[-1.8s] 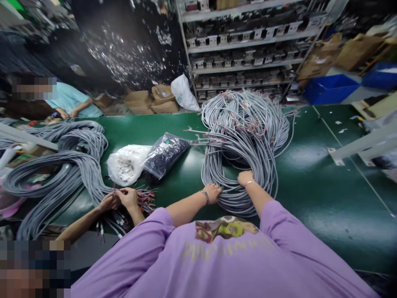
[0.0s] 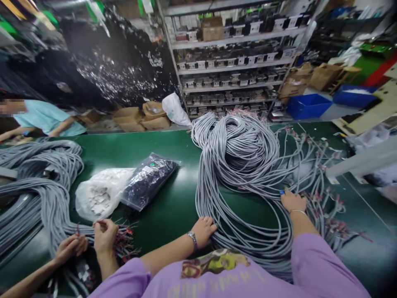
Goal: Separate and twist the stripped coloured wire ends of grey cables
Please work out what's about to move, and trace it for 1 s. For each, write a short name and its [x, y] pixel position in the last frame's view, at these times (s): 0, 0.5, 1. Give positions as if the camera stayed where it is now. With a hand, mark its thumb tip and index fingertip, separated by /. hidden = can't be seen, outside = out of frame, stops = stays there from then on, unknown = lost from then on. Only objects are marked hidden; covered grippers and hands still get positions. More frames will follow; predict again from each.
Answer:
long bundle of grey cables with stripped coloured ends: [226, 219] [219, 210] [212, 186]
right hand: [285, 192]/[285, 190] [233, 126]/[240, 122] [215, 130]/[227, 125]

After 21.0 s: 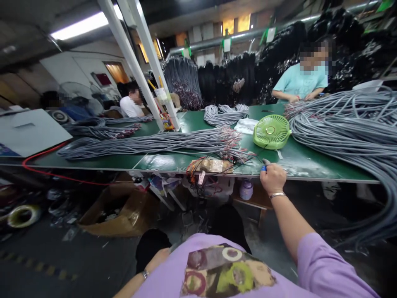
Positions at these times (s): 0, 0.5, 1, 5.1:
right hand: [264, 168]/[264, 163] [267, 170]/[272, 166] [267, 170]/[272, 166] [267, 150]/[269, 145]

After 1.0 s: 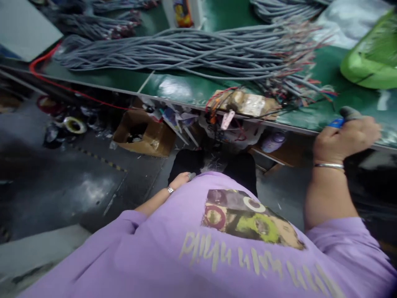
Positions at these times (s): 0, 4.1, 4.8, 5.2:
left hand: [193, 177]/[192, 179] [188, 169]/[200, 155] [195, 164]/[199, 160] [191, 156]/[196, 153]
right hand: [331, 125]/[345, 118] outside [336, 107]/[341, 101] [334, 108]/[340, 102]

